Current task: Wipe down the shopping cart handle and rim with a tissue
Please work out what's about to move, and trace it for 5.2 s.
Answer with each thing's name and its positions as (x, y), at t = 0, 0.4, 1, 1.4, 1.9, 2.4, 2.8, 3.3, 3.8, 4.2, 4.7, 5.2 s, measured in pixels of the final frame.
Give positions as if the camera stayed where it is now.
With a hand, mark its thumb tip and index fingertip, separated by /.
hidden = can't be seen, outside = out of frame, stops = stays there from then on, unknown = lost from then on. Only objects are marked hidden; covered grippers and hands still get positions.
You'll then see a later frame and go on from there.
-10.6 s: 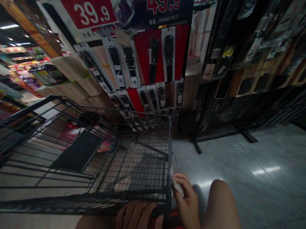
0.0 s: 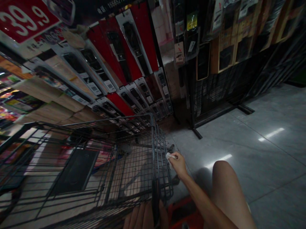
white tissue: (169, 156) (165, 159) (163, 159) (167, 161) (171, 166) (164, 166) (157, 165) (170, 178) (173, 176) (168, 171) (161, 178) (166, 180)
black wire shopping cart: hidden (88, 176) (95, 173) (93, 172) (91, 173) (89, 175) (88, 174) (89, 174) (90, 173) (90, 173) (90, 171) (92, 171)
right hand: (169, 157)/(170, 159) (164, 158)/(164, 157) (163, 164)/(157, 160) (168, 166)/(163, 163) (169, 166)/(170, 166) (161, 164)/(160, 163) (157, 169)/(153, 168) (171, 180)/(168, 179) (171, 178)/(168, 177) (164, 174)/(161, 173) (161, 182)/(158, 176) (169, 184)/(165, 183)

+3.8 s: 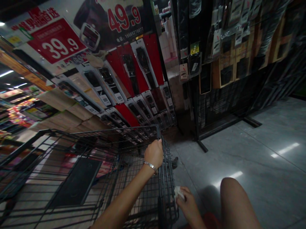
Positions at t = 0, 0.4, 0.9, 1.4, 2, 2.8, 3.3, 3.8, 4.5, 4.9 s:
white tissue: (179, 193) (173, 186) (167, 193) (172, 197) (182, 197) (173, 201) (178, 202) (185, 186) (191, 184) (189, 183)
black wire shopping cart: (98, 183) (97, 183) (97, 181) (100, 181) (101, 179) (100, 181) (104, 178) (109, 173) (107, 175) (100, 178)
left hand: (160, 140)/(161, 148) (160, 140)/(161, 149) (159, 140)/(161, 148) (160, 140)/(161, 147) (160, 139)/(162, 146) (161, 138)/(162, 146) (161, 136)/(162, 144) (162, 128)/(163, 135) (169, 212)/(169, 183) (160, 199)/(156, 198)
right hand: (176, 195)/(173, 194) (170, 189)/(166, 189) (167, 198)/(164, 191) (175, 202)/(171, 200) (179, 198)/(181, 203) (169, 205)/(172, 206) (179, 210)/(179, 207) (184, 188)/(186, 191) (190, 186)/(189, 187) (188, 186)/(187, 186)

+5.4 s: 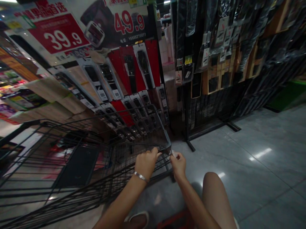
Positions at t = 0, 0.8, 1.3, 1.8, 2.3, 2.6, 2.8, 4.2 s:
white tissue: (174, 154) (164, 145) (165, 149) (167, 140) (166, 148) (168, 152) (172, 152) (158, 149)
black wire shopping cart: (97, 160) (99, 158) (101, 157) (101, 157) (103, 156) (102, 155) (100, 154) (66, 170)
left hand: (160, 154)/(154, 155) (158, 138)/(154, 142) (156, 141)/(154, 144) (155, 143)/(153, 143) (154, 142)/(153, 143) (154, 143)/(153, 143) (154, 143)/(153, 143) (128, 158)/(124, 160)
right hand: (171, 155)/(172, 156) (163, 146)/(164, 145) (166, 147)/(167, 149) (166, 141)/(168, 140) (166, 149)/(167, 147) (168, 152)/(169, 151) (170, 150)/(171, 152) (155, 149)/(158, 150)

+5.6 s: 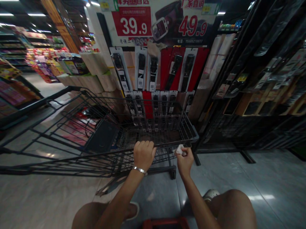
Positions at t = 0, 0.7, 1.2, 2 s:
white tissue: (180, 150) (182, 153) (187, 144) (188, 153)
right hand: (178, 149)/(180, 152) (182, 151)/(185, 155) (188, 144)/(190, 146) (187, 152)/(190, 152)

